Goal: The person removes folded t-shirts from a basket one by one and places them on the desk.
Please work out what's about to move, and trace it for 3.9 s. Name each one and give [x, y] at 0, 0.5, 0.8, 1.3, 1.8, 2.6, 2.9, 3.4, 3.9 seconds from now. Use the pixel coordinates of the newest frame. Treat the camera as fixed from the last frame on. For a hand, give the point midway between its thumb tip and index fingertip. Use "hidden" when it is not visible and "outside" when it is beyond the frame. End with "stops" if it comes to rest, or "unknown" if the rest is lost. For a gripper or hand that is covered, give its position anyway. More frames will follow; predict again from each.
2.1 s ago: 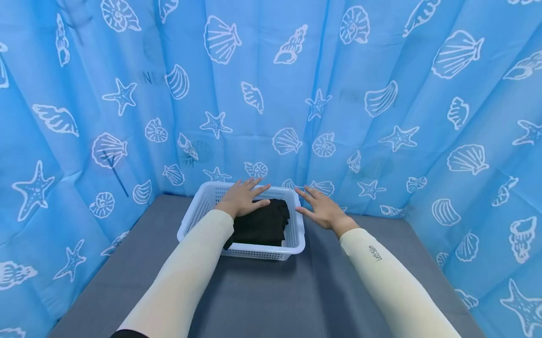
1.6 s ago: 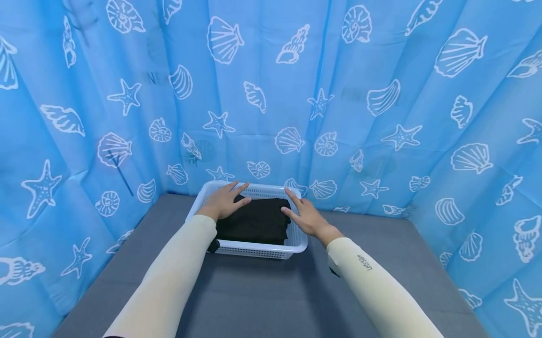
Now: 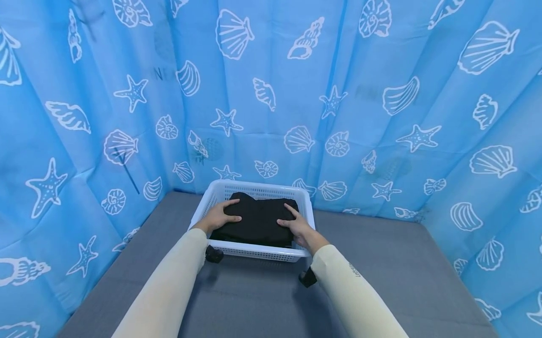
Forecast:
folded black t-shirt: [256, 220] [256, 215] [260, 209] [294, 207] [334, 216] [368, 229] [368, 234] [363, 239] [366, 240]
left hand: [245, 208] [243, 204] [245, 198] [274, 195] [313, 203] [346, 217] [343, 224] [339, 230] [349, 216]
right hand: [286, 212] [288, 208] [292, 201] [324, 198] [364, 207] [396, 221] [396, 227] [391, 234] [380, 214]

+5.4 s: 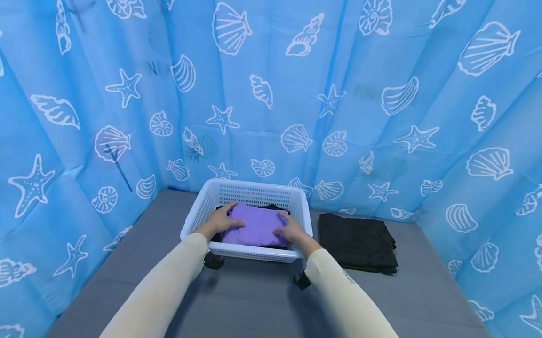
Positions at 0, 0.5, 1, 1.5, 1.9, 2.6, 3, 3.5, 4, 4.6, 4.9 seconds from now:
folded purple t-shirt: [255, 226] [254, 226] [255, 226] [255, 226] [255, 225] [254, 224] [253, 218] [258, 217] [270, 226] [296, 243] [310, 249]
left hand: [246, 212] [248, 214] [246, 216] [246, 217] [245, 217] [243, 214] [241, 208] [245, 206] [253, 214] [275, 230] [289, 236]
right hand: [283, 222] [281, 223] [280, 224] [280, 224] [279, 224] [280, 221] [281, 215] [289, 212] [302, 221] [326, 236] [340, 241]

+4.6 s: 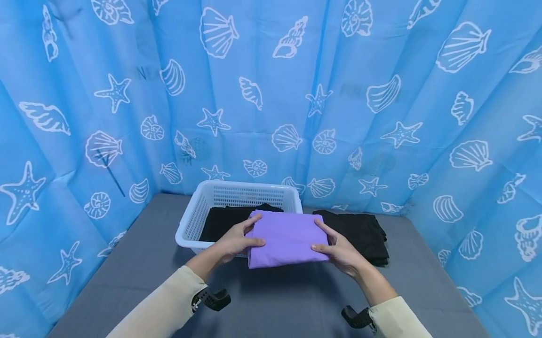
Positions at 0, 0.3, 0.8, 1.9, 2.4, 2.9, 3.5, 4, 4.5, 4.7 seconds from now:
folded purple t-shirt: [288, 238] [302, 244] [341, 257] [409, 286] [419, 293] [417, 293] [415, 288] stops
folded black t-shirt: [230, 222] [230, 222] [230, 222] [230, 222] [230, 222] [230, 222] [230, 222] [242, 219] stops
left hand: [269, 228] [282, 234] [320, 247] [388, 277] [400, 284] [386, 275] [285, 193] [226, 204] [228, 216] [228, 219]
right hand: [318, 232] [332, 236] [371, 249] [436, 272] [449, 283] [434, 261] [316, 204] [276, 213] [271, 225] [271, 226]

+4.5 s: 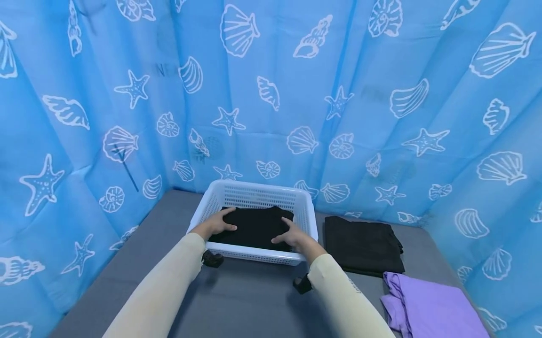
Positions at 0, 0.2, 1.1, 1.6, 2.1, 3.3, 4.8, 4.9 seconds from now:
folded black t-shirt: [253, 228] [254, 228] [255, 229] [255, 229] [254, 223] [280, 230] [356, 289] [359, 292]
left hand: [240, 218] [240, 221] [242, 226] [242, 222] [241, 212] [259, 221] [330, 276] [333, 280]
right hand: [283, 230] [283, 231] [284, 232] [283, 230] [286, 222] [317, 224] [399, 286] [402, 289]

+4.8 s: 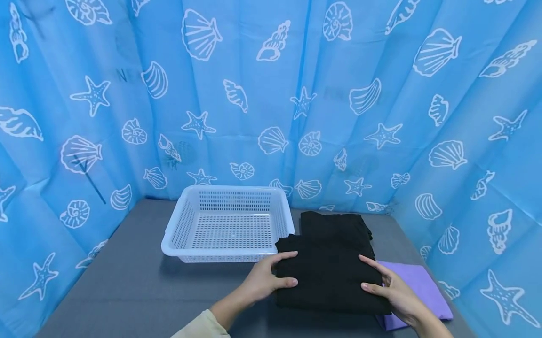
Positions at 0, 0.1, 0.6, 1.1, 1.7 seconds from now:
folded black t-shirt: [329, 276] [331, 279] [336, 292] [331, 295] hidden
left hand: [304, 266] [307, 270] [312, 284] [306, 288] unknown
right hand: [366, 269] [368, 272] [369, 282] [363, 285] unknown

